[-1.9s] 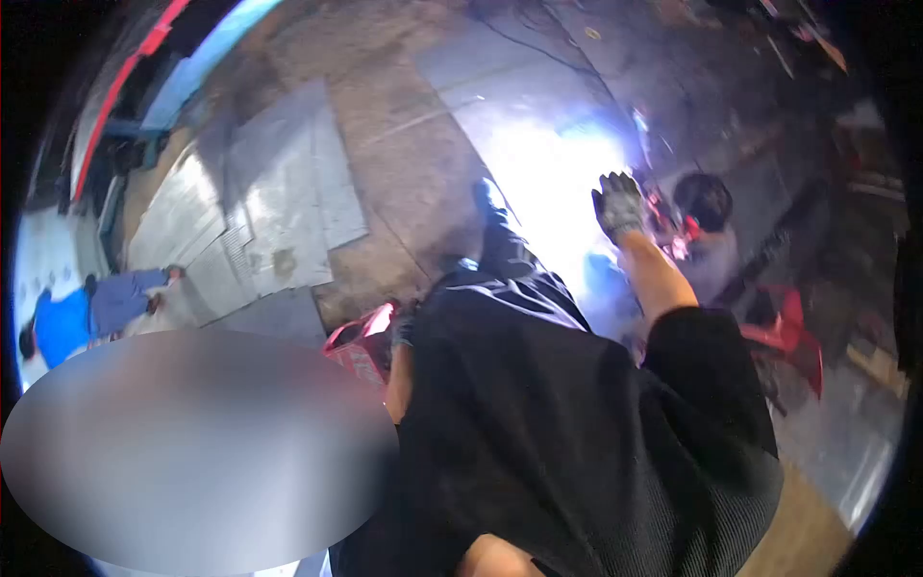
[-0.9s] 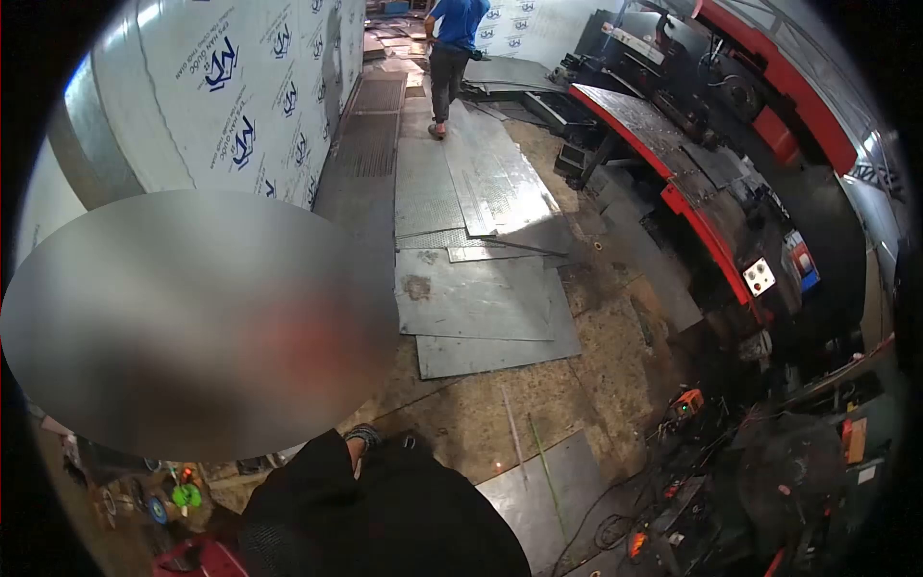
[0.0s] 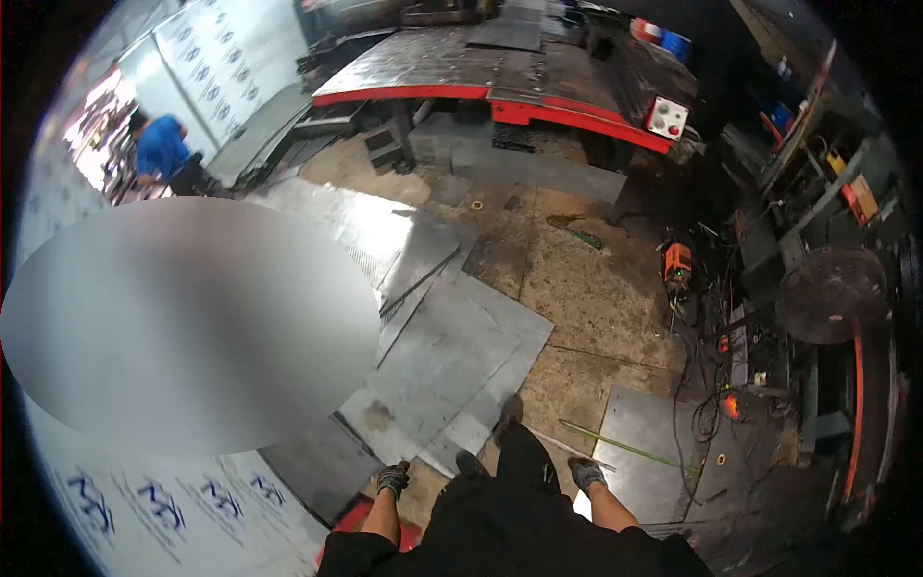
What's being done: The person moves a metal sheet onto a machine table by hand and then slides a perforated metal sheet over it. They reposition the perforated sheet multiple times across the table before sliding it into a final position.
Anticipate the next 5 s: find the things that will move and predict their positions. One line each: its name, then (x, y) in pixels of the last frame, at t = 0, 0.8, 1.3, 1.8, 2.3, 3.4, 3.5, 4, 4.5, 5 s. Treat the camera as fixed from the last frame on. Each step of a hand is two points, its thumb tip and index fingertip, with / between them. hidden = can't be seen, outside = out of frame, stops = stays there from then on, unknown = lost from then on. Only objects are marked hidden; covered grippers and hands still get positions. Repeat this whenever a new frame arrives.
left hand: (404, 460)/(408, 473) (430, 297)/(434, 313) (416, 165)/(412, 178) (434, 77)/(414, 83) (421, 71)/(402, 76) (415, 73)/(398, 78) (415, 72)/(398, 77) (413, 78)/(394, 82) (417, 68)/(399, 75) (416, 71)/(398, 76)
right hand: (569, 458)/(573, 462) (531, 223)/(530, 230) (529, 139)/(532, 136) (535, 95)/(537, 91) (528, 90)/(532, 88) (534, 89)/(540, 86) (535, 89)/(540, 86) (539, 92)/(546, 90) stops

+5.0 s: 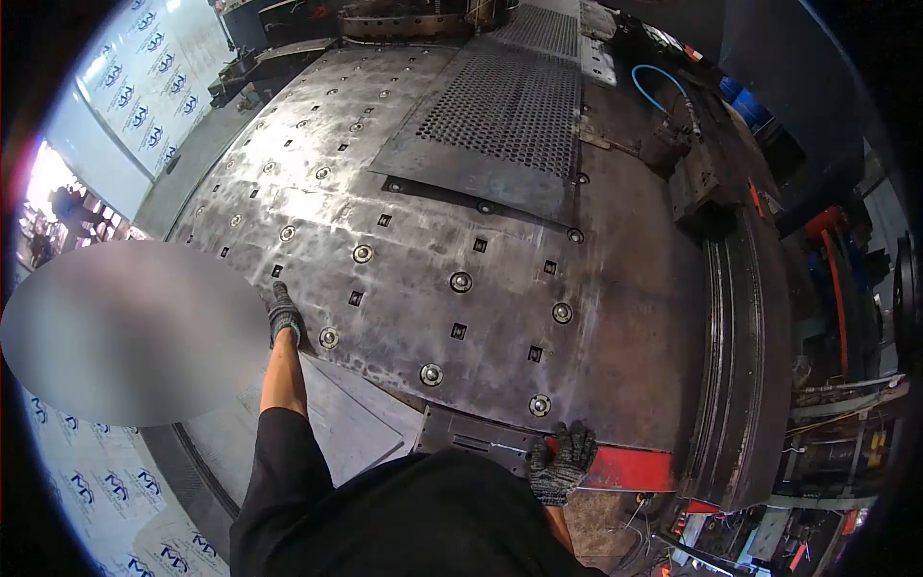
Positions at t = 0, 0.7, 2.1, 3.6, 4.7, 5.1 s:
right hand: (541, 444)/(561, 428) (544, 445)/(564, 427) (542, 442)/(564, 426) (545, 442)/(564, 428) (553, 416)/(580, 399) (586, 310)/(624, 295)

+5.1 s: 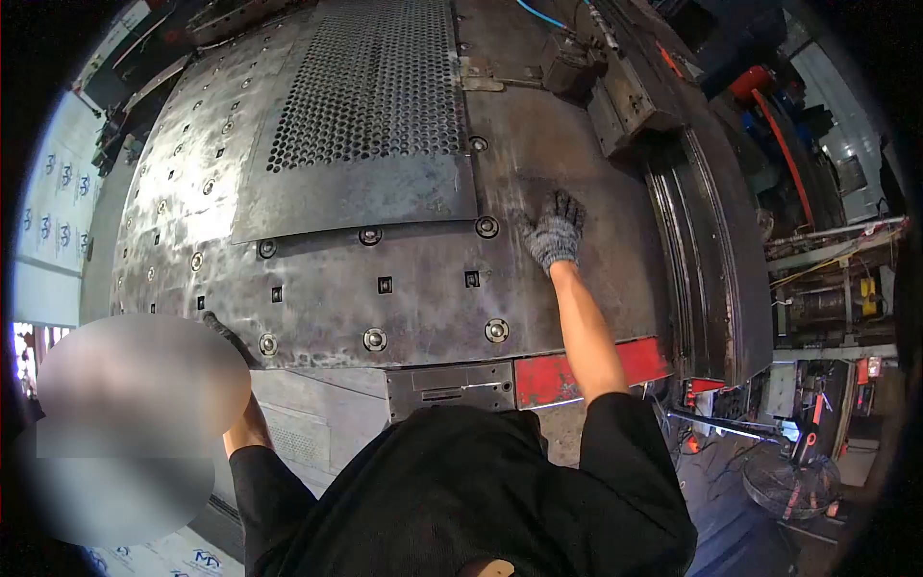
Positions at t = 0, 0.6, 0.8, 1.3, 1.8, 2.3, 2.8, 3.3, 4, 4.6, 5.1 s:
right hand: (513, 216)/(550, 188) (501, 215)/(506, 180) (509, 248)/(512, 211) (536, 337)/(555, 298) (569, 402)/(607, 381) (536, 376)/(586, 361) (515, 346)/(538, 318) (478, 201)/(482, 173) (555, 189)/(590, 186) (630, 384)/(639, 392) (599, 314)/(609, 307)

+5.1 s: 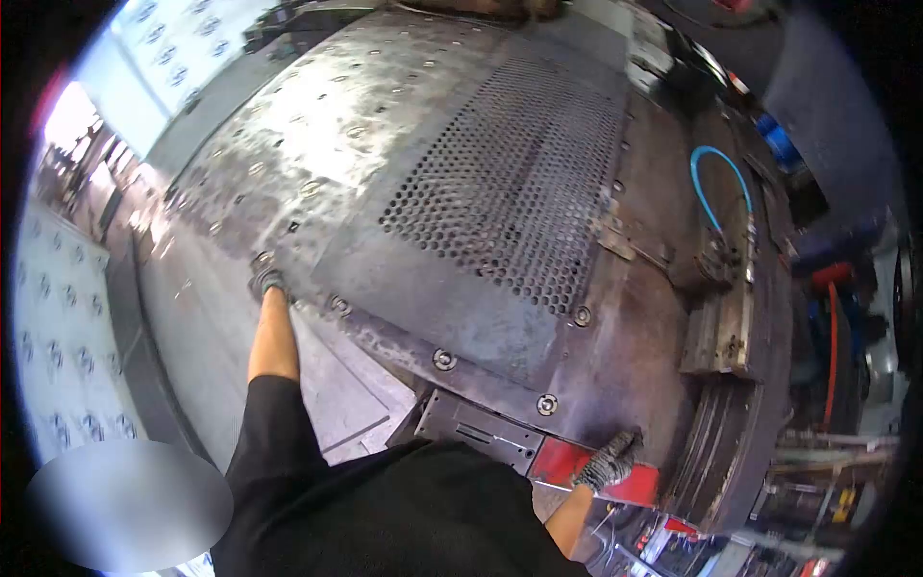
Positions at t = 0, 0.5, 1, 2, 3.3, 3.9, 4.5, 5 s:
perforated metal sheet: (512, 180) (512, 180) (504, 184) (494, 191) (491, 194) (482, 203) (478, 210) (479, 201)
left hand: (264, 254)/(269, 273) (283, 269)/(266, 268) (390, 285)/(362, 256) (391, 299)/(369, 270) (383, 315)/(358, 286) (378, 324)/(352, 294) stops
right hand: (627, 433)/(636, 431) (502, 383)/(533, 348) (477, 378)/(500, 334) (482, 366)/(492, 337) (470, 380)/(494, 342) (468, 384)/(493, 346) (463, 390)/(492, 350) (463, 388)/(485, 350)

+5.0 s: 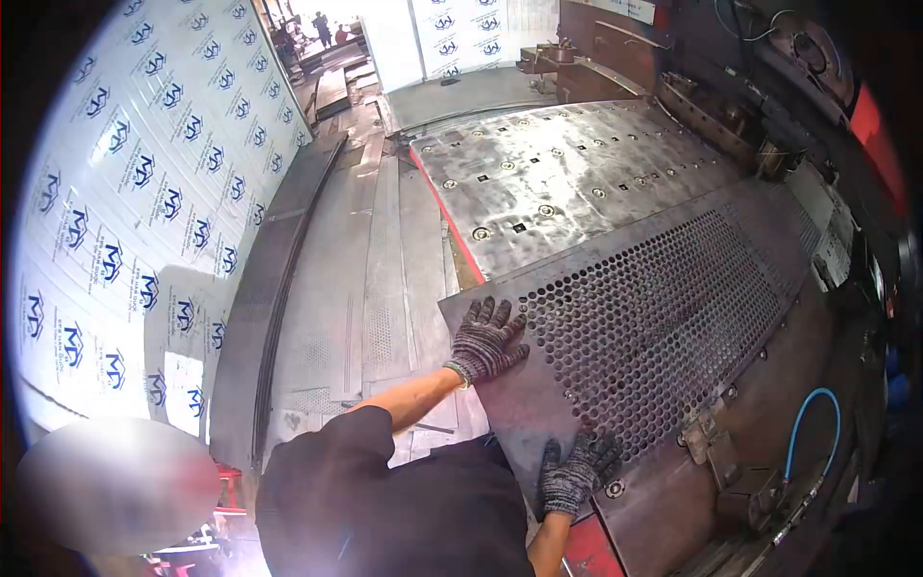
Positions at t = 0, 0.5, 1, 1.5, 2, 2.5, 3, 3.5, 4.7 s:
perforated metal sheet: (656, 310) (661, 310) (656, 312) (654, 311) (688, 320) (695, 323) (695, 321) (691, 320) (686, 318)

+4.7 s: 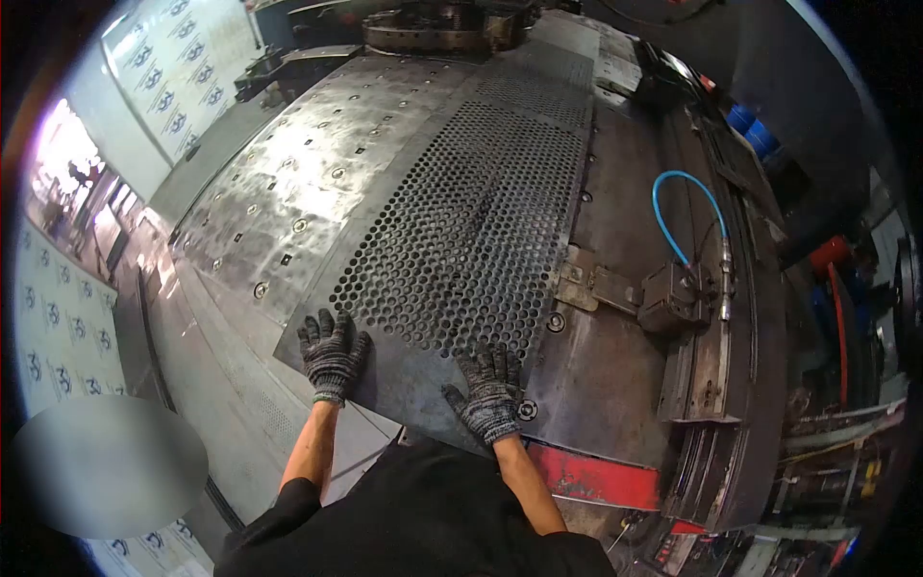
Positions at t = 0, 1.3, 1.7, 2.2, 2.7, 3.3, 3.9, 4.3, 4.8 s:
perforated metal sheet: (476, 205) (494, 226) (499, 225) (497, 222) (497, 223) (486, 205) (471, 173) stops
left hand: (362, 338)/(341, 313) (371, 331)/(350, 301) (377, 329)/(353, 298) (377, 330)/(355, 300) (379, 330)/(360, 301) (393, 328)/(372, 292) (419, 281)/(399, 254) (422, 280)/(400, 251) (428, 290)/(411, 262)
right hand: (445, 388)/(464, 350) (445, 385)/(464, 349) (445, 385)/(465, 349) (442, 389)/(465, 352) (440, 391)/(466, 354) (445, 384)/(469, 347) (473, 336)/(492, 302) (473, 338)/(492, 307) (476, 341)/(495, 312)

